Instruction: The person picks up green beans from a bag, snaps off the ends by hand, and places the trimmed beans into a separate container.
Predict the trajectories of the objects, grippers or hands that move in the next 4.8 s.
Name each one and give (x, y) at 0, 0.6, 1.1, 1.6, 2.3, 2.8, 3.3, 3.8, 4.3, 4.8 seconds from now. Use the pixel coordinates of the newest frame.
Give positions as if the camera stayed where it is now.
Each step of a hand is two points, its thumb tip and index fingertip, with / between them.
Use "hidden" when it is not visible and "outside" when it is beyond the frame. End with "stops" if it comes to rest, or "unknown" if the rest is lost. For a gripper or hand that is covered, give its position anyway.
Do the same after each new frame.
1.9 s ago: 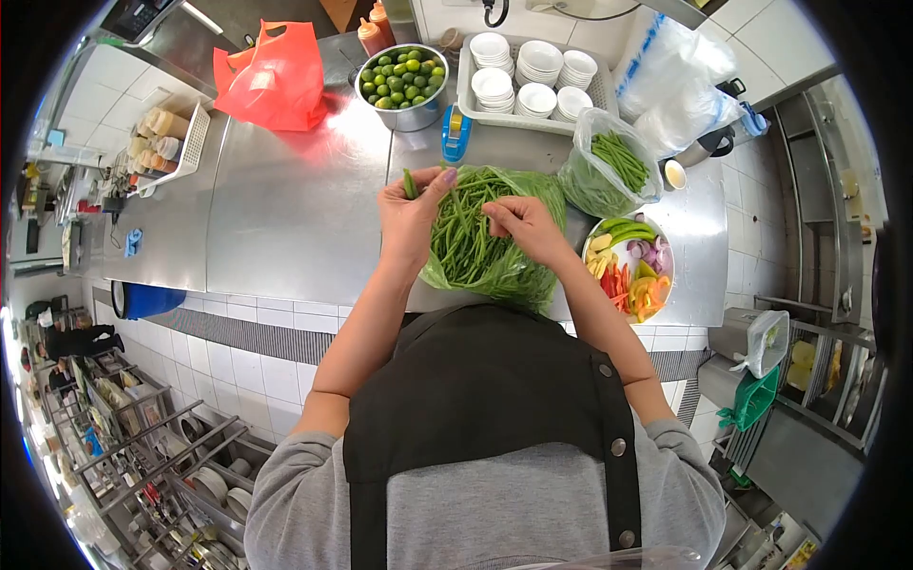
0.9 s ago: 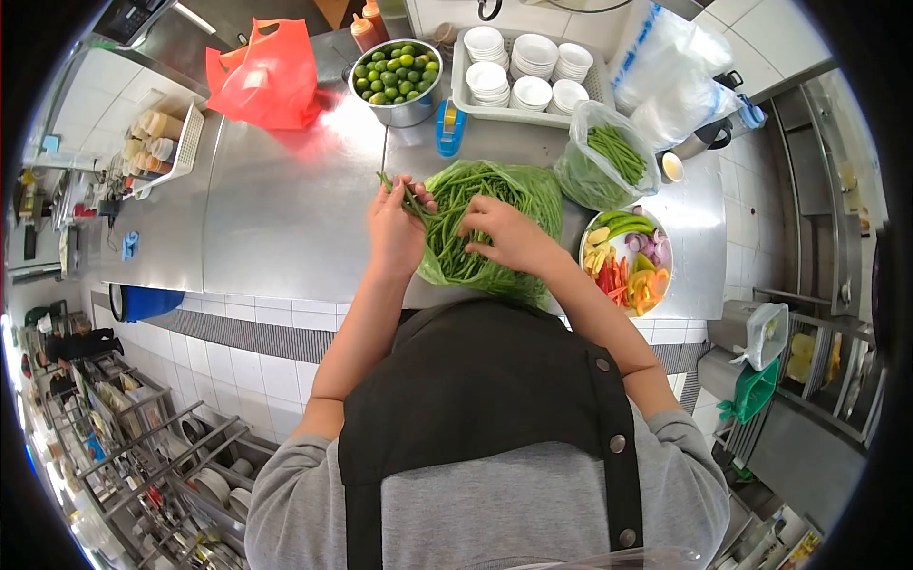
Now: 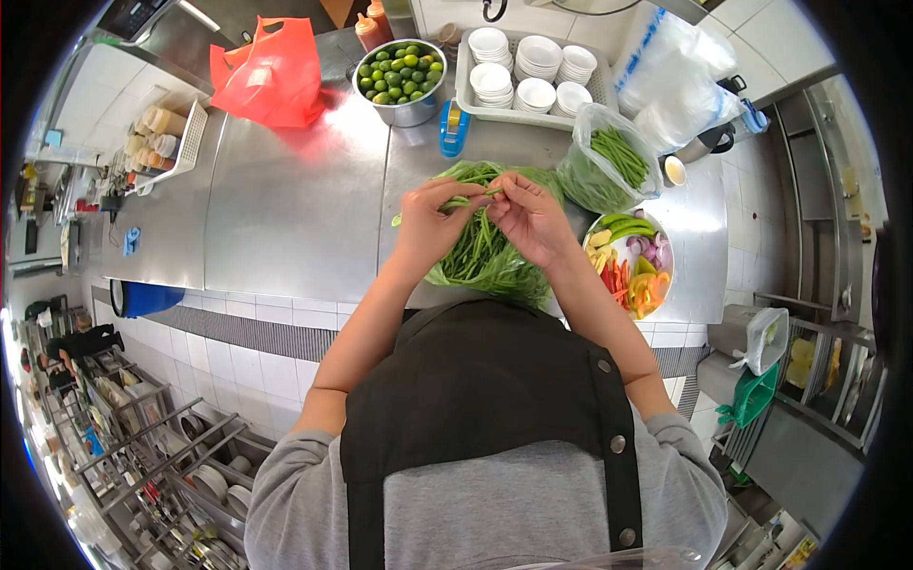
bunch of green beans: (451, 205) (392, 197) (385, 195) (381, 207) (413, 208) (393, 205) (402, 218) (412, 211) (420, 211) (422, 199)
single green bean: (482, 195) (445, 191) (414, 189) hidden hidden hidden hidden hidden hidden hidden
single green bean: hidden hidden hidden hidden (460, 205) (415, 198) (416, 204) hidden hidden hidden
single green bean: hidden hidden hidden hidden hidden hidden hidden hidden (471, 200) (449, 201)
left hand: (481, 201)/(480, 188) (417, 185)/(417, 181) (396, 167)/(410, 164) (366, 170)/(379, 187) (453, 213)/(459, 210) (393, 179)/(402, 171) (396, 184)/(404, 179) (439, 198)/(449, 208) (465, 216)/(464, 215) (453, 200)/(452, 197)
right hand: (509, 180)/(504, 186) (561, 199)/(548, 201) (449, 233)/(452, 224) (452, 215)/(468, 213) (467, 186)/(465, 190) (463, 235)/(461, 221) (479, 195)/(478, 191) (479, 225)/(473, 216) (480, 192)/(479, 191) (550, 159)/(541, 154)

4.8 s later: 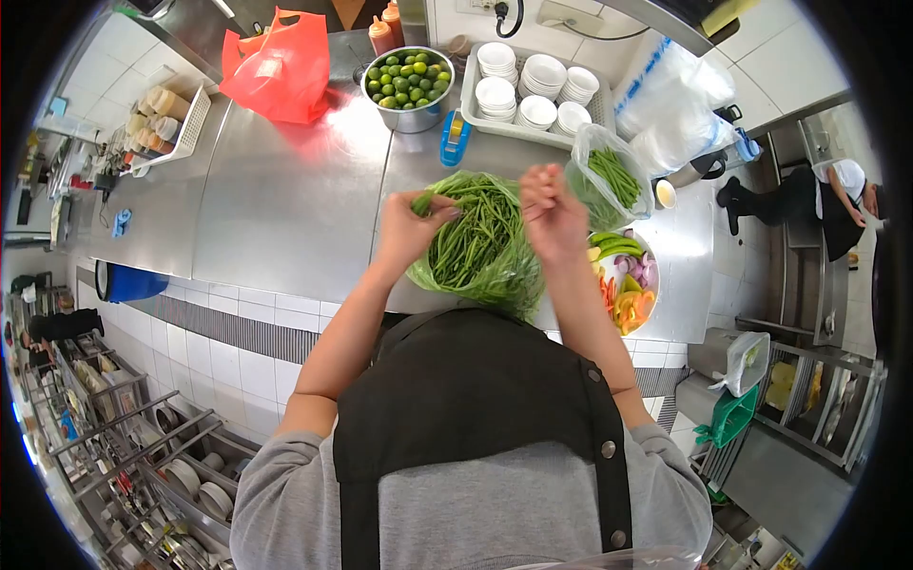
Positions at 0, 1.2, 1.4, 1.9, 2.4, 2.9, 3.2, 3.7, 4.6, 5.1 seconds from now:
bunch of green beans: (422, 204) (397, 200) (401, 209) (416, 224) (445, 218) (394, 192) (384, 189) (396, 209) (426, 211) (413, 214)
single green bean: hidden hidden hidden hidden (476, 209) (444, 198) (436, 193) hidden hidden hidden
left hand: (453, 207)/(452, 204) (432, 179)/(424, 189) (406, 175)/(414, 174) (424, 196)/(433, 200) (477, 220)/(476, 211) (435, 183)/(438, 177) (420, 170)/(422, 164) (391, 161)/(396, 188) (459, 205)/(458, 203) (451, 210)/(448, 206)
right hand: (552, 173)/(543, 168) (480, 207)/(477, 205) (495, 205)/(489, 204) (474, 255)/(467, 250) (482, 205)/(488, 203) (488, 237)/(483, 220) (461, 240)/(463, 234) (460, 227)/(465, 224) (465, 213)/(474, 205) (486, 195)/(478, 196)

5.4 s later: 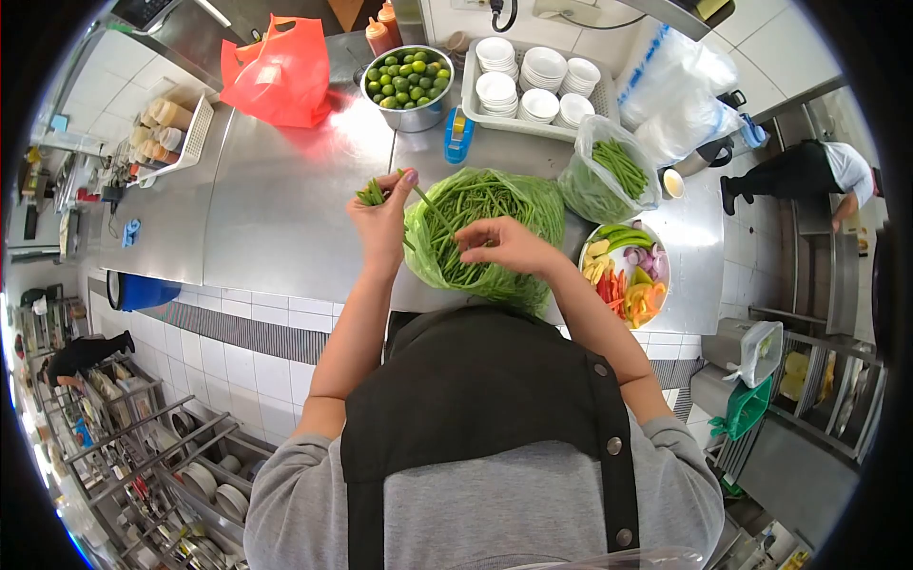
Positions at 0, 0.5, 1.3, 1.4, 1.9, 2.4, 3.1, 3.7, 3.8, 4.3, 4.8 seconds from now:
bunch of green beans: (375, 195) (380, 195) (396, 205) (416, 203) (423, 201) (440, 212) (407, 193) (394, 229) (389, 227) (421, 200) (443, 216)
single green bean: hidden hidden (446, 202) (464, 198) (460, 210) hidden hidden hidden hidden hidden hidden
left hand: (414, 176)/(410, 175) (412, 174)/(413, 179) (424, 189)/(425, 189) (451, 198)/(451, 189) (459, 192)/(461, 192) (472, 214)/(475, 216) (429, 178)/(435, 177) (411, 209)/(412, 216) (405, 202)/(408, 210) (461, 203)/(441, 207) (478, 230)/(467, 222)
right hand: (464, 251)/(459, 241) (470, 217)/(467, 227) (471, 202)/(473, 199) (476, 200)/(478, 197) (466, 213)/(470, 206) (476, 191)/(493, 192) (472, 207)/(467, 212) (460, 233)/(453, 229) (454, 238)/(445, 235) (482, 204)/(483, 191) (489, 199)/(488, 205)

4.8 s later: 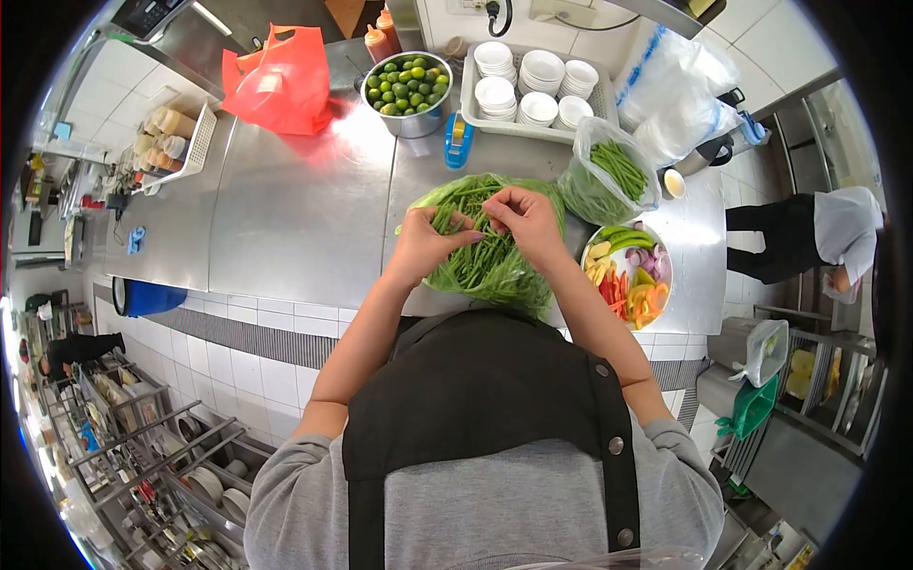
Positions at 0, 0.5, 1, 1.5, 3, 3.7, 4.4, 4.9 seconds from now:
bunch of green beans: (444, 221) (397, 197) (388, 206) (395, 216) (448, 220) (396, 203) (454, 234) (416, 226)
single green bean: (482, 215) (445, 204) (452, 189) hidden hidden hidden hidden hidden
single green bean: hidden hidden hidden hidden (476, 214) (431, 213) hidden hidden
left hand: (478, 235)/(467, 227) (433, 190)/(428, 192) (405, 183)/(398, 190) (404, 190)/(408, 204) (477, 224)/(474, 219) (410, 177)/(413, 179) (476, 214)/(484, 229) (448, 224)/(443, 224)
right hand: (488, 203)/(487, 209) (479, 221)/(475, 215) (499, 182)/(501, 179) (463, 226)/(456, 224) (482, 211)/(486, 206) (452, 246)/(456, 247) (497, 215)/(496, 216) (481, 225)/(485, 223)

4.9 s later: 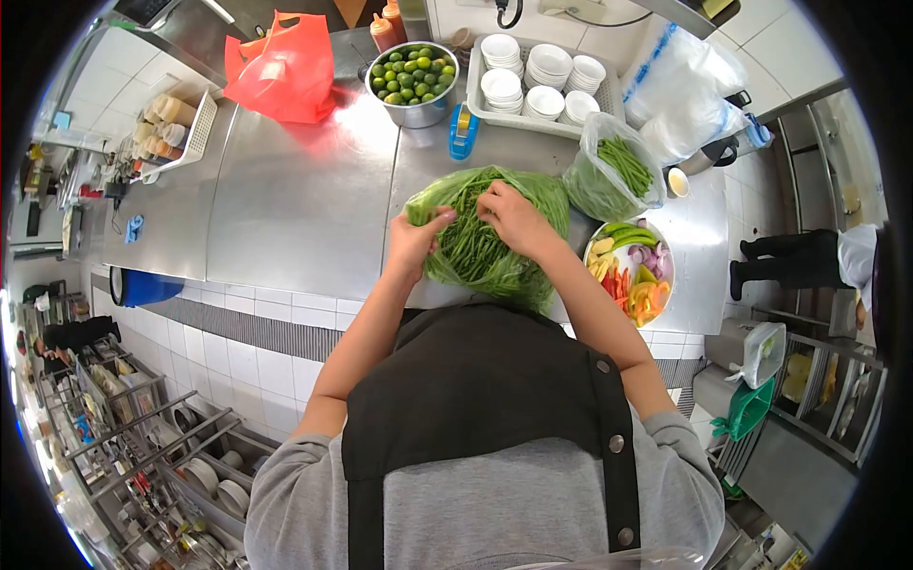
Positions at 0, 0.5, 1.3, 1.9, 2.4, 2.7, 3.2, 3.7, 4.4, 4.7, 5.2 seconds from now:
bunch of green beans: (419, 217) (416, 193) (419, 211) (411, 217) (444, 207) (433, 207) (403, 196) (410, 212) (448, 207) (446, 208) (455, 233)
single green bean: hidden hidden hidden hidden (480, 202) (474, 201) (435, 191) hidden hidden hidden hidden
single green bean: hidden hidden hidden hidden hidden hidden hidden hidden (480, 200) (478, 207) (480, 231)
left hand: (452, 215)/(446, 215) (441, 180)/(445, 181) (415, 175)/(418, 179) (426, 193)/(431, 189) (480, 219)/(474, 207) (468, 208)/(464, 203) (423, 177)/(422, 171) (411, 174)/(415, 188) (480, 217)/(473, 214) (479, 220)/(473, 220) (463, 237)/(463, 223)
right hand: (485, 218)/(489, 215) (485, 220)/(487, 220) (482, 213)/(488, 209) (456, 233)/(459, 227) (485, 192)/(493, 191) (489, 196)/(510, 204) (459, 221)/(464, 217) (463, 242)/(458, 239) (484, 185)/(486, 183) (481, 191)/(486, 193) (502, 238)/(508, 242)

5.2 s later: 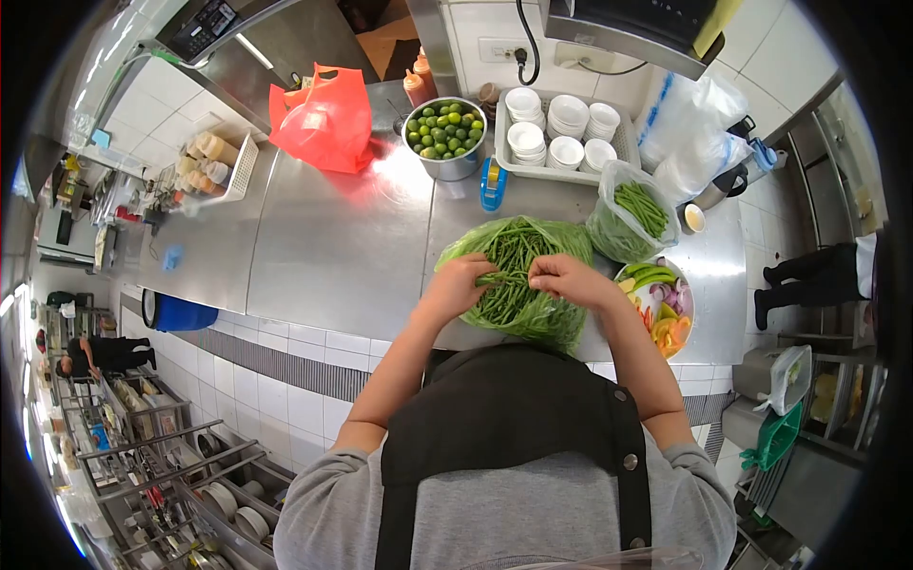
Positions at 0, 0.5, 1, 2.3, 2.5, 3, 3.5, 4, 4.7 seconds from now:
bunch of green beans: (488, 279) (430, 235) (440, 245) (457, 249) (460, 250) (446, 263) (443, 263) (477, 274) (444, 272)
single green bean: (511, 276) (455, 223) (465, 232) (483, 241) (484, 241) hidden hidden hidden hidden
single green bean: hidden hidden hidden hidden hidden hidden hidden (513, 253) (471, 244)
left hand: (496, 283)/(496, 270) (451, 219)/(450, 221) (461, 224)/(460, 228) (492, 246)/(485, 248) (494, 248)/(489, 249) (450, 244)/(453, 234) (457, 244)/(465, 244) (488, 281)/(478, 275) (470, 263)/(468, 260)
right hand: (531, 283)/(536, 286) (512, 258)/(506, 267) (492, 266)/(496, 267) (498, 266)/(506, 269) (507, 255)/(512, 271) (509, 287)/(506, 284) (493, 287)/(492, 278) (531, 246)/(527, 236) (535, 283)/(532, 277)

